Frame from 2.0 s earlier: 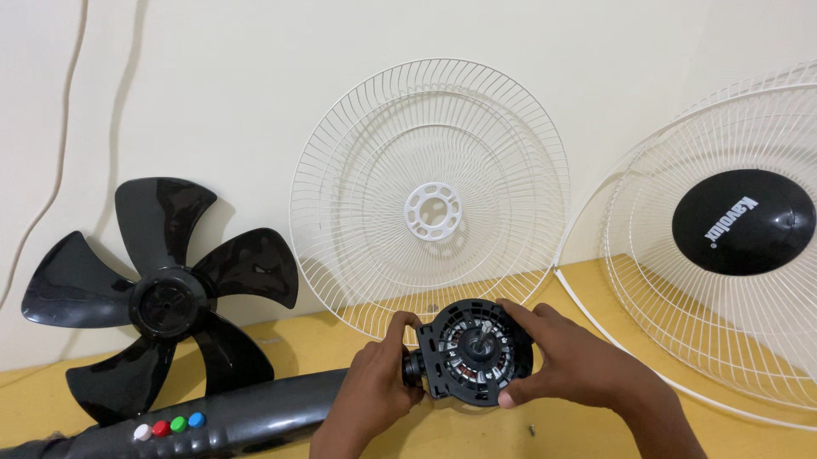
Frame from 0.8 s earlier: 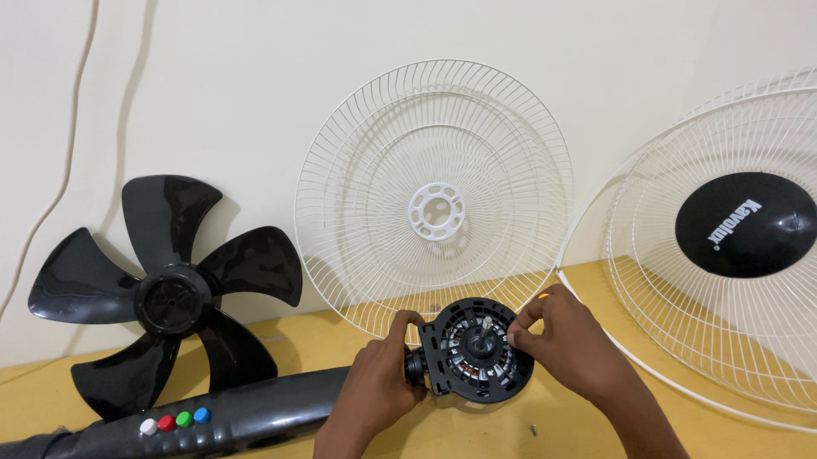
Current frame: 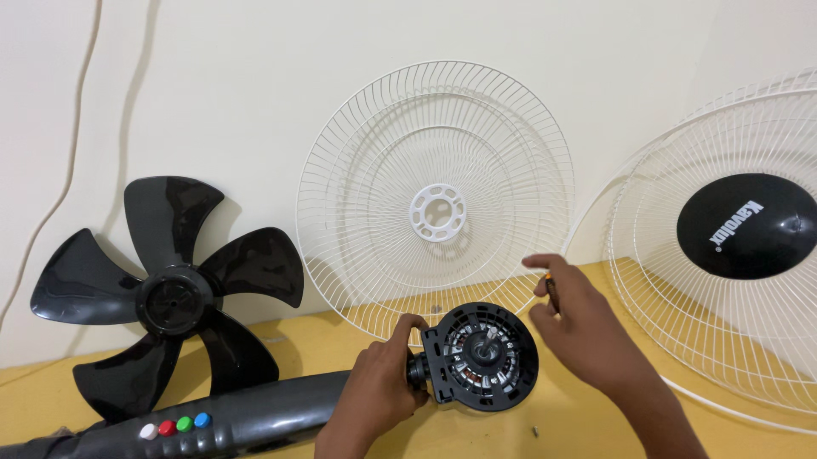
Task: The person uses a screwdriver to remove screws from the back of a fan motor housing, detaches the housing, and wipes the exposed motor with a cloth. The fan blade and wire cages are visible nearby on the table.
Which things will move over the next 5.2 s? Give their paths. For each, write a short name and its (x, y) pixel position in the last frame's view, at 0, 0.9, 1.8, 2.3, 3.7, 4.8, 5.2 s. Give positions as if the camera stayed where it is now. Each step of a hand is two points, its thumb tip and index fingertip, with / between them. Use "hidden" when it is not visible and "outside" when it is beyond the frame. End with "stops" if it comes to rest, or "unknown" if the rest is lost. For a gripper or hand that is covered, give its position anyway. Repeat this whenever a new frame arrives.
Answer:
orange and black screwdriver: (553, 293) (517, 305) (529, 295) (549, 296) (555, 313) (599, 327) (586, 373)
right hand: (531, 310)/(526, 259) (514, 298)/(511, 273) (536, 287)/(531, 255) (560, 274)/(560, 258) (567, 292)/(578, 293) (591, 270)/(582, 276) (514, 332)/(520, 339)

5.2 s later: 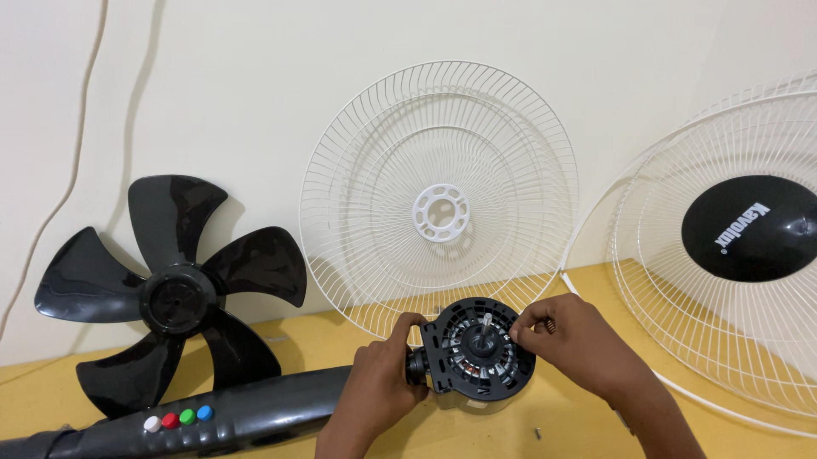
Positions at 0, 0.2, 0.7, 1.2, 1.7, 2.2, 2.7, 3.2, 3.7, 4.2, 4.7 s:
black fan motor with stand column: (480, 351) (479, 351) (481, 354) (486, 368) (486, 325) (473, 326) (473, 340) (469, 338) (478, 338) (494, 378) (483, 360)
orange and black screwdriver: (587, 375) (595, 386) (598, 389) (601, 391) (589, 385) (567, 380) (564, 377) (558, 376) (581, 379) hidden hidden
left hand: (424, 389)/(423, 324) (427, 390)/(424, 323) (423, 390)/(425, 327) (429, 394)/(435, 339) (421, 343)/(439, 303) (408, 360)/(439, 304) (417, 358)/(438, 325) (418, 359)/(432, 324) (409, 365)/(430, 306) (432, 400)/(445, 353) (439, 393)/(439, 310)
right hand: (515, 333)/(522, 341) (516, 336)/(519, 347) (509, 338)/(532, 334) (505, 340)/(523, 370) (533, 302)/(552, 352) (516, 328)/(516, 354) (515, 365)/(506, 348) (514, 361)/(500, 342) (515, 304)/(555, 346) (505, 342)/(538, 370) (493, 314)/(513, 337)

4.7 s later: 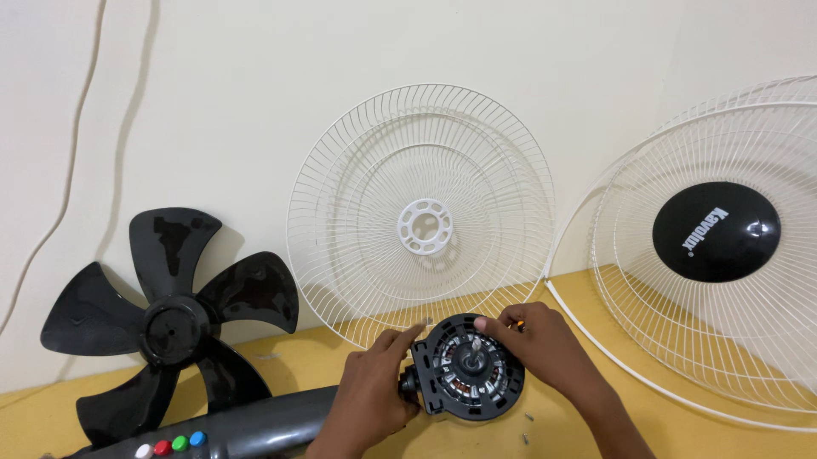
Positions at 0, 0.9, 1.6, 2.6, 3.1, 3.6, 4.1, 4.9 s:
black fan motor with stand column: (470, 367) (467, 347) (464, 351) (465, 352) (463, 352) (461, 361) (462, 356) (462, 354)
orange and black screwdriver: hidden (492, 306) (479, 318) (476, 319) (465, 325) (459, 335) (468, 335) (467, 324)
left hand: (428, 403)/(424, 321) (469, 397)/(428, 316) (470, 395)/(439, 318) (470, 396)/(438, 317) (468, 398)/(437, 316) (480, 382)/(449, 315) (489, 413)/(455, 315) (483, 404)/(444, 299)
right hand: (476, 322)/(499, 343) (493, 305)/(492, 271) (481, 316)/(479, 286) (475, 318)/(473, 287) (470, 326)/(458, 284) (460, 326)/(447, 293) (457, 333)/(456, 306) (475, 319)/(466, 281)

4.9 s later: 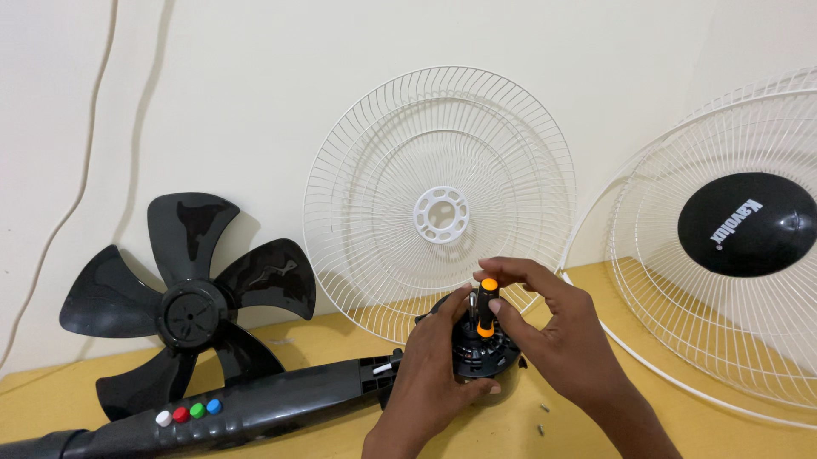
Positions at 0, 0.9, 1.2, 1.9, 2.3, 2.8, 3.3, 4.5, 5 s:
black fan motor with stand column: (479, 344) (478, 343) (479, 343) (479, 343) (479, 343) (478, 342) (476, 344) (483, 369) (473, 319)
orange and black screwdriver: (486, 314) (490, 315) (489, 315) (498, 314) (497, 314) (555, 299) (509, 311) (553, 372) (561, 364)
left hand: (498, 394)/(462, 289) (500, 394)/(464, 286) (500, 395)/(463, 288) (499, 396)/(462, 289) (499, 394)/(462, 290) (498, 397)/(462, 289) (498, 396)/(462, 288) (424, 402)/(406, 376) (404, 339)/(411, 320)
right hand: (494, 309)/(487, 271) (483, 314)/(487, 276) (478, 318)/(485, 277) (495, 305)/(508, 289) (487, 306)/(491, 277) (555, 271)/(540, 251) (489, 361)/(487, 347) (525, 297)/(540, 371) (517, 315)/(512, 307)

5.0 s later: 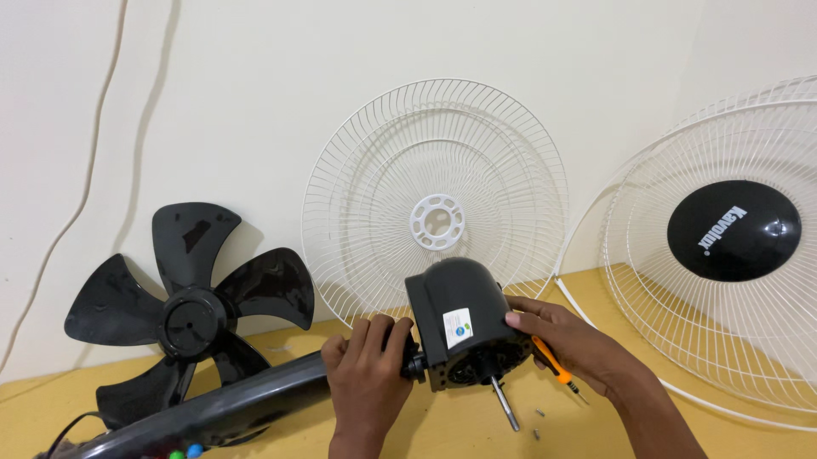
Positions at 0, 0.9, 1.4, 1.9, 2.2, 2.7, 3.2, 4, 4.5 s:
black fan motor with stand column: (467, 323) (465, 343) (464, 343) (459, 338) (459, 322) (483, 366) (471, 358) (475, 355) (467, 353)
orange and black screwdriver: (555, 366) (532, 358) (530, 357) (527, 359) (535, 347) hidden hidden hidden (503, 349)
left hand: (398, 343)/(404, 325) (390, 354)/(403, 326) (394, 354)/(403, 328) (383, 372)/(393, 319) (393, 365)/(399, 321) (405, 390)/(417, 365) (411, 396)/(407, 367) (484, 421)/(436, 305) (481, 418)/(434, 307)
right hand: (511, 317)/(507, 310) (501, 374)/(480, 326) (503, 374)/(482, 328) (496, 364)/(482, 317) (490, 322)/(495, 302) (496, 336)/(494, 334) (481, 322)/(504, 346) (485, 325)/(512, 356) (481, 371)/(483, 353)

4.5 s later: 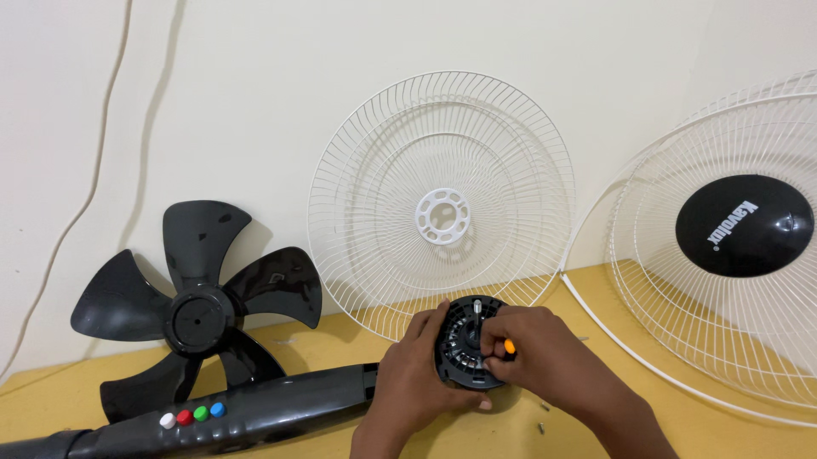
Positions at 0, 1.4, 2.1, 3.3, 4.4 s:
orange and black screwdriver: (511, 346) (579, 323) (573, 287) (451, 301) (455, 302)
right hand: (489, 367)/(491, 349) (556, 337)/(571, 339) (557, 304)/(553, 268) (457, 301)/(444, 258) (462, 304)/(450, 262)

